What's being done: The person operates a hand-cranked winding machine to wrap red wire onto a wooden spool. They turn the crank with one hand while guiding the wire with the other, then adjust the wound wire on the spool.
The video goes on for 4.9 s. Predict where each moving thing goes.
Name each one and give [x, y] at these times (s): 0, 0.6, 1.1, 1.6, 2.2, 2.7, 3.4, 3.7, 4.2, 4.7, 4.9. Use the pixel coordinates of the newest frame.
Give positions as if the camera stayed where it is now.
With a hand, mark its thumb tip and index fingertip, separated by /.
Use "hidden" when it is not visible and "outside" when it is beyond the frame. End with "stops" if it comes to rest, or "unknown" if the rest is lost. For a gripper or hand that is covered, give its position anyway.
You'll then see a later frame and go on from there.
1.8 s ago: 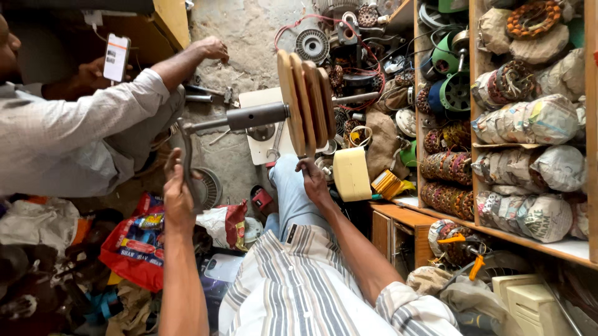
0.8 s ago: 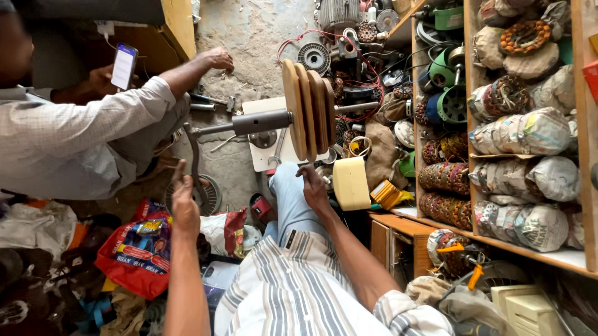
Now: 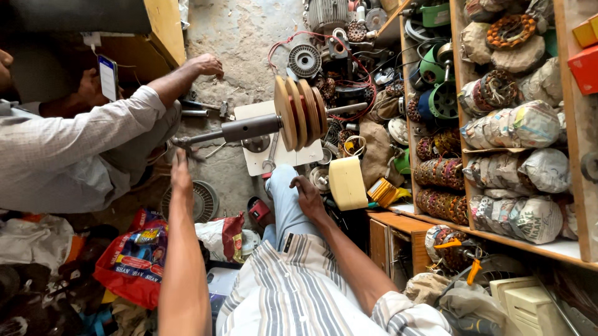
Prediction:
metal crank handle: [178, 146] [157, 108] [183, 168] [169, 108] [161, 177] [180, 141] [150, 106] [184, 135] [188, 176] [154, 126] [151, 127]
stepped wooden spool with red wire: [300, 113] [296, 121] [296, 117] [296, 119] [294, 125] [299, 122] [293, 116] [298, 124] [297, 119] stops
left hand: [177, 148]/[181, 144] [143, 112]/[146, 99] [177, 184]/[182, 179] [150, 105]/[164, 96] [150, 184]/[150, 165] [169, 127]/[190, 125] [146, 125]/[154, 115] [170, 128]/[189, 131] [189, 203]/[198, 191] [145, 130]/[134, 110] [158, 115]/[152, 100]

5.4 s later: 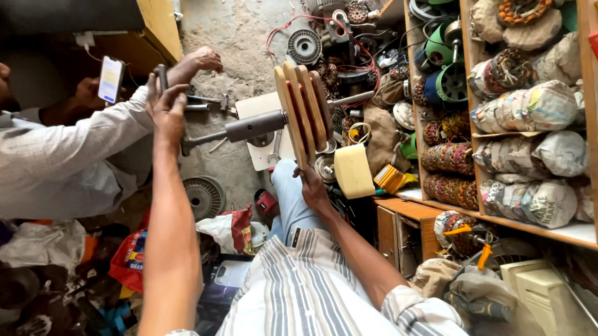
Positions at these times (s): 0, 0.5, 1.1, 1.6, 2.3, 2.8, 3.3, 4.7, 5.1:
metal crank handle: [171, 107] [189, 173] [156, 109] [184, 175] [178, 130] [187, 176] [150, 118] [185, 162] [142, 149]
left hand: [161, 103]/[164, 98] [186, 189]/[185, 175] [149, 102]/[152, 92] [174, 186]/[171, 169] [163, 129]/[158, 119] [184, 197]/[193, 189] [133, 114]/[137, 96] [178, 171]/[185, 164] [128, 152]/[109, 132]
right hand: [302, 173]/[297, 171] [302, 176]/[297, 175] [302, 175]/[298, 175] [300, 177]/[296, 176] [301, 177]/[298, 177] [301, 177]/[297, 177] [301, 178]/[297, 177] [301, 185]/[297, 186] [301, 184]/[297, 183]

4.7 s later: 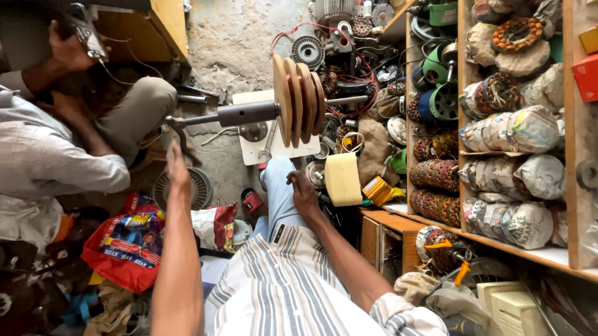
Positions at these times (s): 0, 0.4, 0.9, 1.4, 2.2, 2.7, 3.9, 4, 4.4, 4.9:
metal crank handle: [181, 140] [142, 116] [164, 123] [135, 95] [172, 164] [172, 105] [182, 135] [179, 150] [136, 91] [183, 137]
left hand: [173, 147]/[180, 142] [128, 117]/[111, 95] [169, 118]/[182, 122] [133, 102]/[135, 84] [155, 172]/[161, 160] [155, 94]/[173, 91] [173, 142]/[191, 146] [168, 160]/[189, 168] [131, 108]/[139, 89] [175, 143]/[183, 136]

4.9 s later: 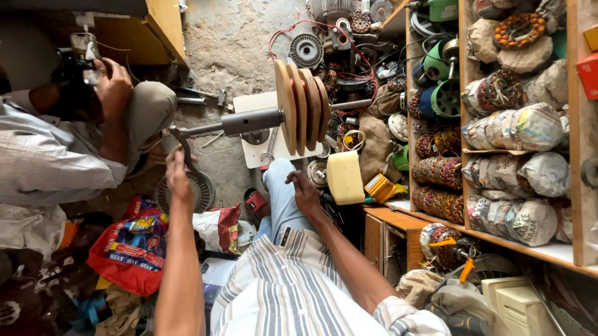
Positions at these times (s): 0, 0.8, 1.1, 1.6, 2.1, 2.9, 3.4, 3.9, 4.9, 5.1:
metal crank handle: [185, 147] [172, 132] [173, 169] [178, 108] [183, 159] [216, 133] stops
stepped wooden spool with red wire: [301, 106] [302, 106] [296, 108] [299, 112] [295, 109] [303, 110] [323, 106] [319, 96] stops
left hand: [176, 154]/[184, 146] [171, 125]/[183, 124] [160, 173]/[169, 161] [163, 99]/[171, 97] [174, 170]/[195, 171] [292, 157]/[298, 146] [313, 135]/[323, 129] [308, 111]/[318, 102] [310, 108]/[317, 99] [309, 106]/[316, 97]
right hand: [296, 178]/[291, 178] [297, 178]/[293, 178] [296, 177]/[292, 176] [296, 179]/[292, 179] [297, 185]/[294, 183] [313, 191]/[313, 181] [334, 169]/[325, 167] [349, 104]/[348, 95] [343, 101]/[339, 96] [345, 101]/[342, 96]

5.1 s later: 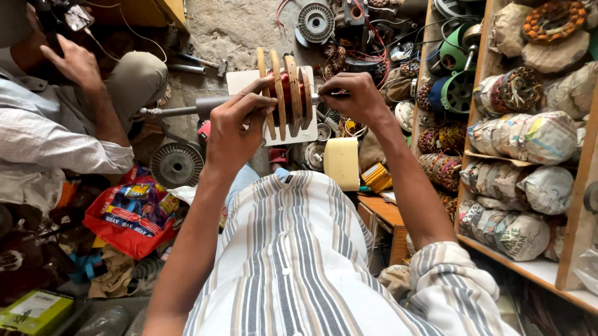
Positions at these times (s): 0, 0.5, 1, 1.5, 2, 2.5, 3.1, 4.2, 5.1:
right hand: [325, 97]/[321, 91] [321, 104]/[323, 100] [323, 125]/[316, 103] [321, 102]/[321, 90] [318, 93]/[319, 80] [329, 100]/[328, 92] [321, 108]/[322, 101] [328, 104]/[326, 94] [348, 89]/[346, 89]

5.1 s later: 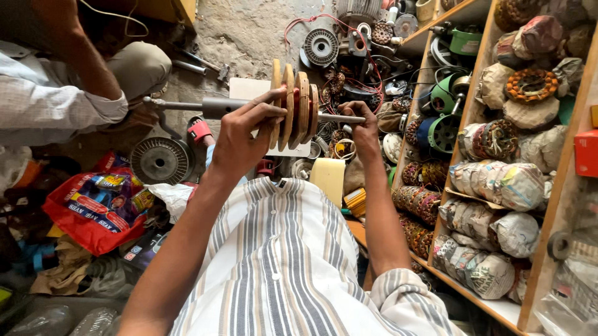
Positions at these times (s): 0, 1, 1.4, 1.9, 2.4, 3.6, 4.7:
left hand: [274, 118]/[281, 111] [269, 124]/[276, 117] [269, 124]/[276, 117] [270, 126]/[277, 119] [272, 129]/[280, 121] [281, 131]/[288, 118] [306, 157]/[299, 158]
right hand: [347, 110]/[345, 110] [373, 69]/[367, 69] [375, 68]/[366, 69] [430, 53]/[427, 43] [375, 89]/[375, 80] [299, 139]/[298, 133] [278, 125]/[302, 117]

